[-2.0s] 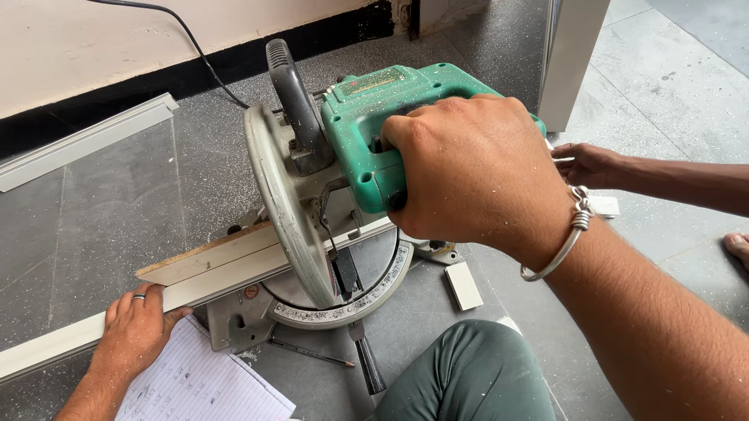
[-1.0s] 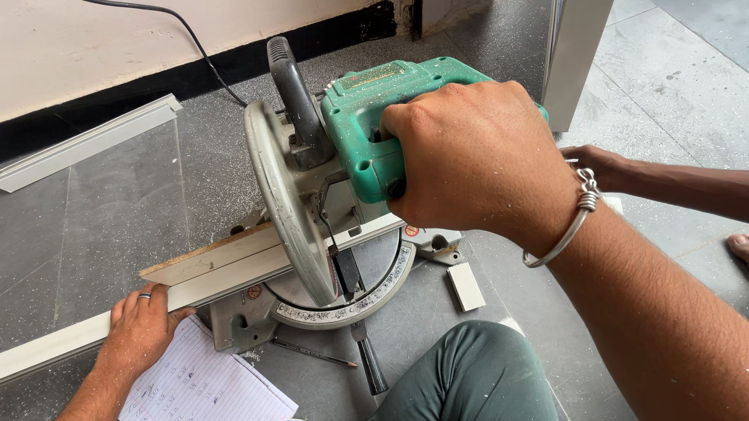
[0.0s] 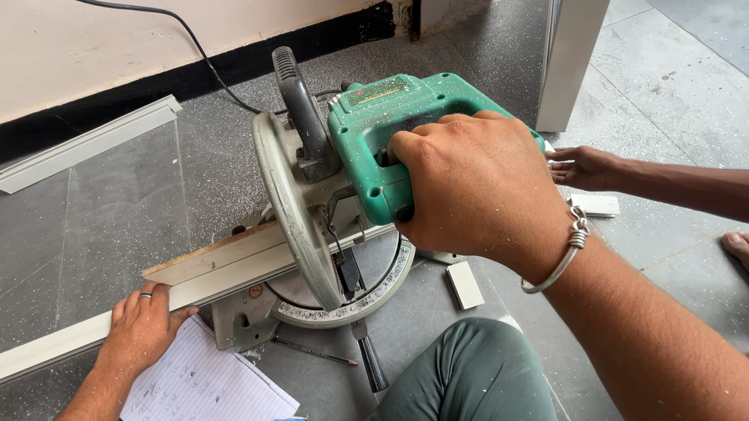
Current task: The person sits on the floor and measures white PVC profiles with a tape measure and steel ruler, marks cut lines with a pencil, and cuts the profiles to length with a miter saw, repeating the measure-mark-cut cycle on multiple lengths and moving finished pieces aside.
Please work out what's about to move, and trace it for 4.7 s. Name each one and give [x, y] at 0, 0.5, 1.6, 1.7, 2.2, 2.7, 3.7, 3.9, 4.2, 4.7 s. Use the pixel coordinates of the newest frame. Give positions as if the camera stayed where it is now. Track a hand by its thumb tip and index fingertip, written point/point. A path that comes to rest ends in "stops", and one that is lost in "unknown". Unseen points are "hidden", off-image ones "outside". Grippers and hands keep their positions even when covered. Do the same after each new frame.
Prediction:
green and grey miter saw: [344, 196] [347, 196] [336, 185] [334, 182] [330, 173] [339, 194] [342, 201] [344, 204] [347, 206] [351, 209]
right hand: [413, 213]/[421, 174] [415, 215]/[417, 171] [415, 176]/[418, 147] [413, 165]/[416, 138] [411, 142]/[414, 115] [419, 200]/[416, 166] [416, 217]/[418, 186] [418, 232]/[420, 197] [420, 241]/[419, 204] [418, 249]/[419, 218]

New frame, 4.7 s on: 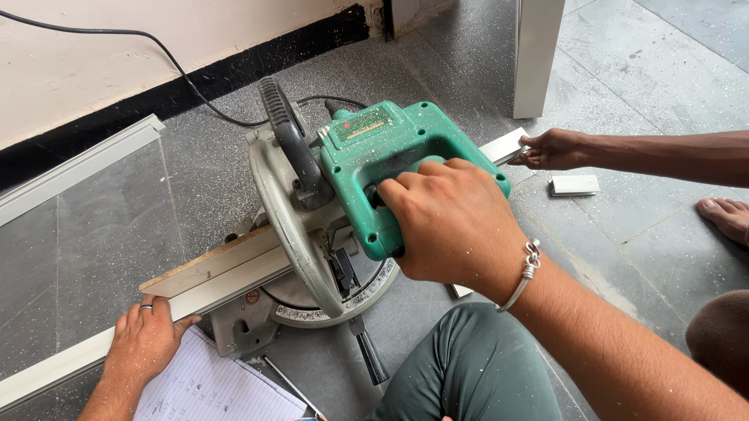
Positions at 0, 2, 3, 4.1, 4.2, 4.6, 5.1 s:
green and grey miter saw: [339, 210] [327, 185] stops
long white PVC profile: [211, 292] outside [656, 266] [695, 239] [683, 250] [659, 274] [621, 317]
short white PVC profile: hidden [444, 185] [444, 185] [443, 260] [440, 294] outside outside
left hand: [202, 316]/[164, 299] outside/[187, 412] [472, 351]/[459, 333] [441, 259]/[452, 249] [426, 294]/[440, 280] [428, 383]/[426, 360] [409, 383]/[412, 352]
right hand: [406, 243]/[404, 214] [460, 160]/[448, 173] [614, 283]/[601, 264] [647, 282]/[623, 267] [643, 282]/[623, 271] [646, 296]/[617, 283] [631, 310]/[603, 293]

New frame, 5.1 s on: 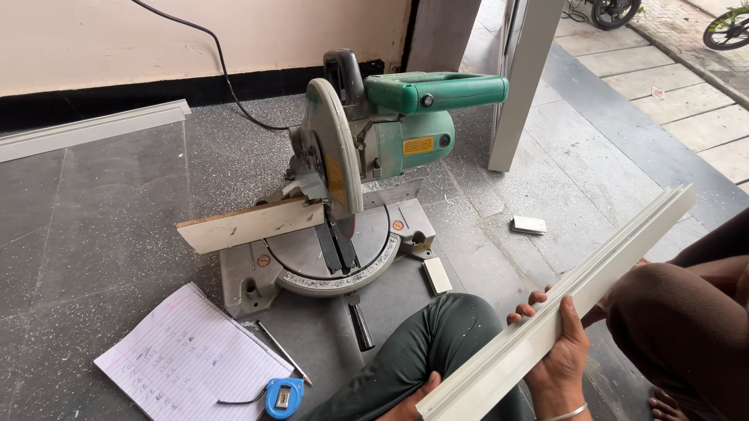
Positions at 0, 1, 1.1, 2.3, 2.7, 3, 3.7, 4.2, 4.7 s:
long white PVC profile: [562, 306] [517, 317] [505, 298] hidden hidden hidden hidden hidden hidden
short white PVC profile: [184, 419] outside outside outside outside outside outside stops
dark pencil: [284, 352] [284, 352] [284, 352] [260, 365] [220, 377] [223, 374] [230, 370] [235, 373] [237, 368]
left hand: [394, 348]/[394, 332] outside/[9, 393] outside/[8, 391] [48, 419]/[42, 413] [62, 414]/[71, 408] [65, 413]/[77, 408] [66, 413]/[84, 404] [63, 414]/[80, 408] [63, 413]/[77, 408]
right hand: [569, 298]/[550, 290] [538, 280]/[512, 263] [521, 287]/[493, 269] [217, 384]/[216, 378] [162, 414]/[168, 408] [166, 412]/[169, 408] [176, 408]/[183, 403] stops

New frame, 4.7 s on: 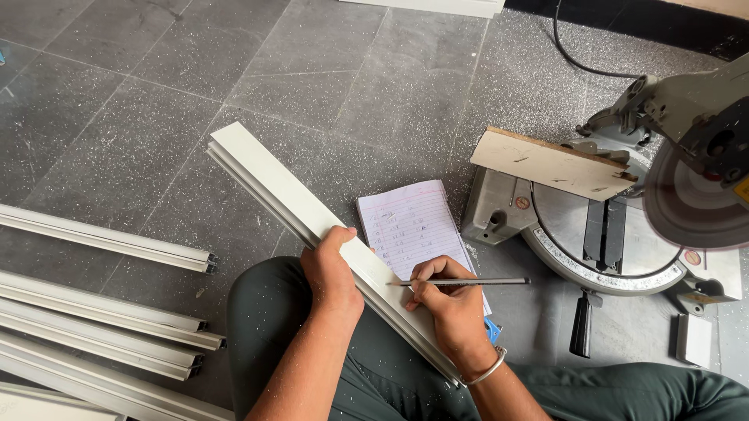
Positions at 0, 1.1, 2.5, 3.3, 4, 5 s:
short white PVC profile: [336, 251] [351, 275] [350, 272] stops
dark pencil: [460, 282] [499, 310] [453, 301] [456, 298] [466, 322] [458, 308]
left hand: [348, 228]/[350, 229] [333, 209]/[330, 214] [342, 211]/[332, 211] stops
right hand: [411, 282]/[416, 282] [466, 296]/[448, 279] [411, 296]/[398, 291] [413, 296]/[399, 293] [416, 310]/[409, 307] [416, 300]/[405, 295]

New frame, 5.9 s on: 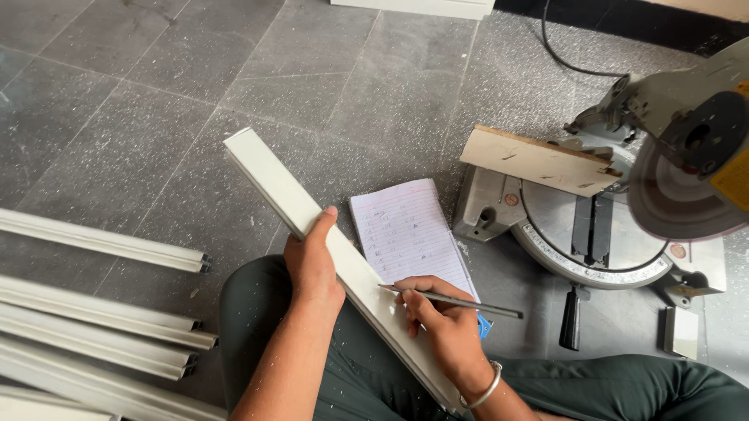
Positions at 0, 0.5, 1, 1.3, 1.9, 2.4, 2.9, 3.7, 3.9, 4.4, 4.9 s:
short white PVC profile: [343, 265] [195, 228] [299, 200] [272, 225] [364, 207] stops
dark pencil: [452, 301] [401, 266] [349, 262] [349, 262] [364, 266] hidden hidden hidden hidden [574, 290] [465, 272]
blue tape measure: [483, 326] [483, 326] [478, 311] [505, 294] [525, 304] [495, 299] [495, 299] [500, 300] [495, 292] [374, 234] [360, 256]
left hand: [329, 210]/[322, 211] [189, 208]/[162, 210] [331, 194]/[310, 168] [316, 214]/[295, 185] [339, 277]/[348, 258] [485, 193]/[485, 145] [484, 148]/[480, 108] [495, 320]/[503, 275] [495, 309]/[494, 263] [387, 249]/[366, 224] [383, 252]/[358, 252]
right hand: [413, 292]/[404, 286] [414, 274]/[421, 265] [463, 330]/[481, 297] [481, 301]/[513, 281] [460, 293]/[476, 270] [548, 293]/[557, 307] [555, 272]/[557, 284] [546, 290]/[550, 293] [545, 288]/[553, 288] [547, 281]/[563, 283] [446, 277]/[468, 267]

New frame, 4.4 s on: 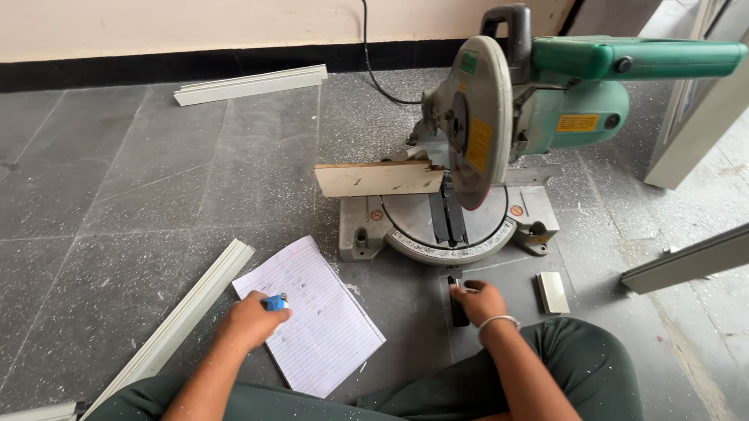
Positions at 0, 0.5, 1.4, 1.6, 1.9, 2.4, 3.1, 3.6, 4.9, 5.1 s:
green and grey miter saw: [482, 143] [482, 143] [482, 143] [482, 143] [482, 143] [482, 143] [482, 143] [482, 143] [490, 160] [490, 162]
dark pencil: [465, 289] [366, 309] hidden hidden hidden hidden hidden hidden hidden hidden
blue tape measure: [275, 305] [268, 332] [262, 311] [462, 365] outside hidden hidden hidden hidden hidden
lined paper notebook: [310, 316] [307, 314] [376, 299] [566, 405] outside outside hidden hidden hidden hidden
left hand: [290, 315]/[267, 297] [288, 320]/[267, 329] [285, 303]/[256, 290] [466, 389]/[450, 333] outside [346, 310]/[336, 282] [300, 290]/[288, 274] [311, 247]/[290, 220] [330, 201]/[340, 178] [330, 198]/[341, 178]
right hand: [442, 288]/[460, 284] [352, 320]/[373, 303] [435, 328]/[430, 298] outside/[619, 417] outside outside [436, 291]/[466, 280] [441, 273]/[450, 287] [395, 245]/[376, 261] [391, 249]/[386, 260]

